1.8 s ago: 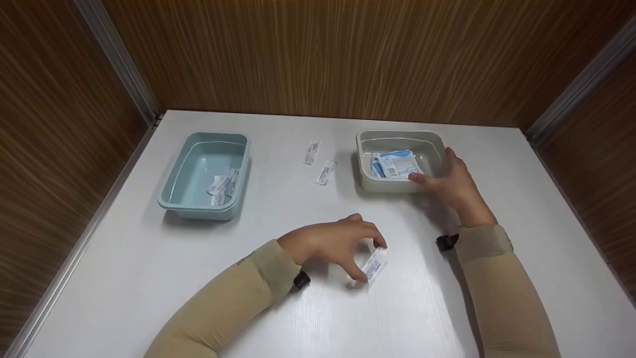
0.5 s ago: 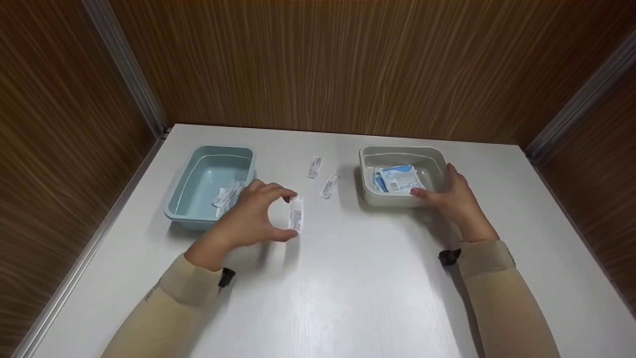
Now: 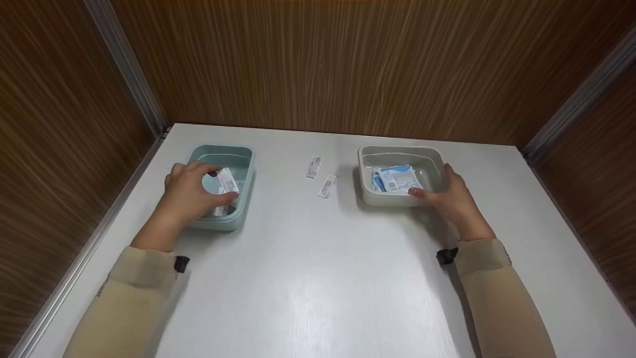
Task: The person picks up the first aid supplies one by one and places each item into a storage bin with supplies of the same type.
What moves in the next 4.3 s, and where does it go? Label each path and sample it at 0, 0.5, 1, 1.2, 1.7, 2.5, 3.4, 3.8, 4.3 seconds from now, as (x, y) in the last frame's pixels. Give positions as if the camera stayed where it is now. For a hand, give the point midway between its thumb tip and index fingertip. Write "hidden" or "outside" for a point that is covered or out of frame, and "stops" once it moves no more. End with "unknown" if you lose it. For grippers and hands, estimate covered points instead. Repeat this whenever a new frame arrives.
small white bandage packet: (228, 182) (216, 186) (219, 193) (220, 196) (222, 203) stops
left hand: (235, 180) (226, 183) (241, 177) (269, 182) (327, 196) (329, 188) (327, 192) stops

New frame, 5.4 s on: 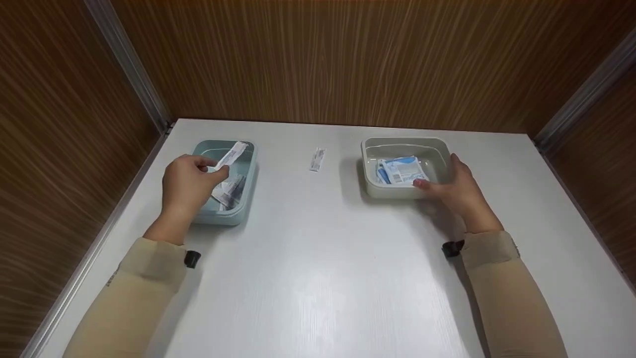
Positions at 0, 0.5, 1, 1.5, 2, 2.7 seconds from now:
small white bandage packet: (230, 156) (209, 161) (219, 183) stops
left hand: (229, 165) (210, 168) (214, 164) (258, 158) (318, 159) (324, 154)

